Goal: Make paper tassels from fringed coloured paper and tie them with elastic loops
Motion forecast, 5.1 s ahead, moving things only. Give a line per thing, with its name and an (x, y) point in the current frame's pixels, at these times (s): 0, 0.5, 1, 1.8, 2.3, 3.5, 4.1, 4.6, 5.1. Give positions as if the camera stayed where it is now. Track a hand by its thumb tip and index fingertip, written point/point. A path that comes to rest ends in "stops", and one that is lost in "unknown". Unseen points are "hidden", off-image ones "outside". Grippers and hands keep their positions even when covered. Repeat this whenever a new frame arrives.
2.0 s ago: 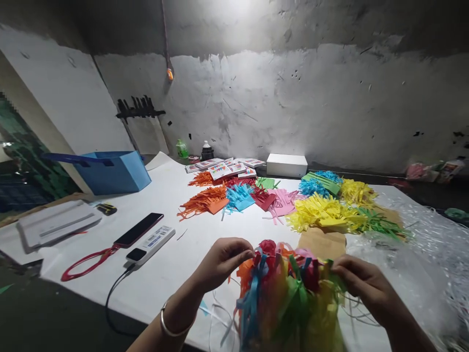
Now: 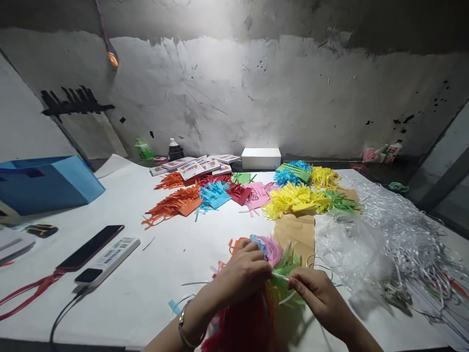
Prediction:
multicoloured paper tassel bunch on white string: (253, 291) (195, 245) (230, 342) outside outside outside outside outside outside
left hand: (272, 270)/(270, 280) (174, 208)/(178, 213) (249, 289)/(249, 299) outside outside outside (255, 351)/(266, 342) (215, 343)/(216, 315) outside/(279, 330)

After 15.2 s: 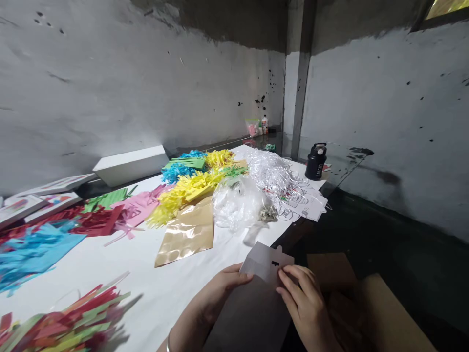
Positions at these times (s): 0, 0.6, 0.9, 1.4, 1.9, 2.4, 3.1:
flat white packaging box with hang tab: (253, 303) (249, 310) (250, 309) (247, 312) (240, 305) (244, 293) (223, 319)
left hand: (254, 275)/(261, 270) (252, 281)/(260, 277) (254, 283)/(262, 277) (250, 288)/(260, 280) (233, 273)/(241, 261) (255, 343)/(240, 268) (207, 310)/(226, 283)
right hand: (284, 287)/(276, 274) (275, 283)/(276, 289) (276, 285)/(279, 289) (275, 285)/(277, 289) (326, 289)/(333, 294) (248, 317)/(244, 286) (236, 278)/(232, 282)

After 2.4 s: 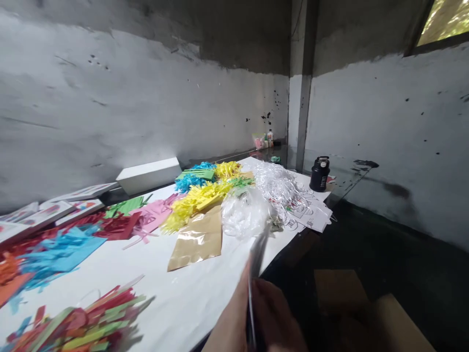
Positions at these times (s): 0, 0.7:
flat white packaging box with hang tab: (253, 293) (234, 316)
left hand: (264, 337)/(250, 269) (221, 306)/(237, 284)
right hand: (256, 318)/(253, 288) (246, 279)/(242, 283)

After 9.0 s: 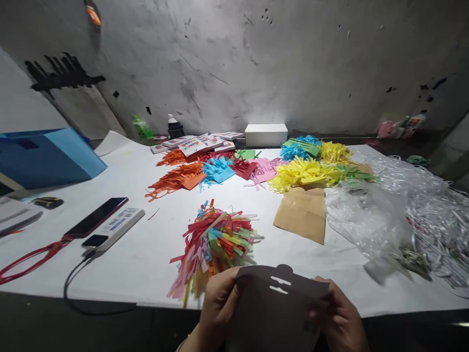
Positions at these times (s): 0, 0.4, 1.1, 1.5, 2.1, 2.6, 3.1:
flat white packaging box with hang tab: (277, 313) (283, 310) (278, 328) (277, 335) (274, 336) (276, 334) (277, 331)
left hand: (248, 280)/(258, 289) (251, 268)/(264, 259) (261, 285)/(275, 284) (269, 286)/(279, 271) (266, 281)/(282, 269) (268, 281)/(284, 270) (269, 279)/(285, 271)
right hand: (311, 301)/(305, 297) (316, 286)/(306, 260) (298, 296)/(283, 272) (302, 290)/(289, 274) (301, 291)/(301, 290) (298, 298)/(298, 287) (298, 305)/(301, 287)

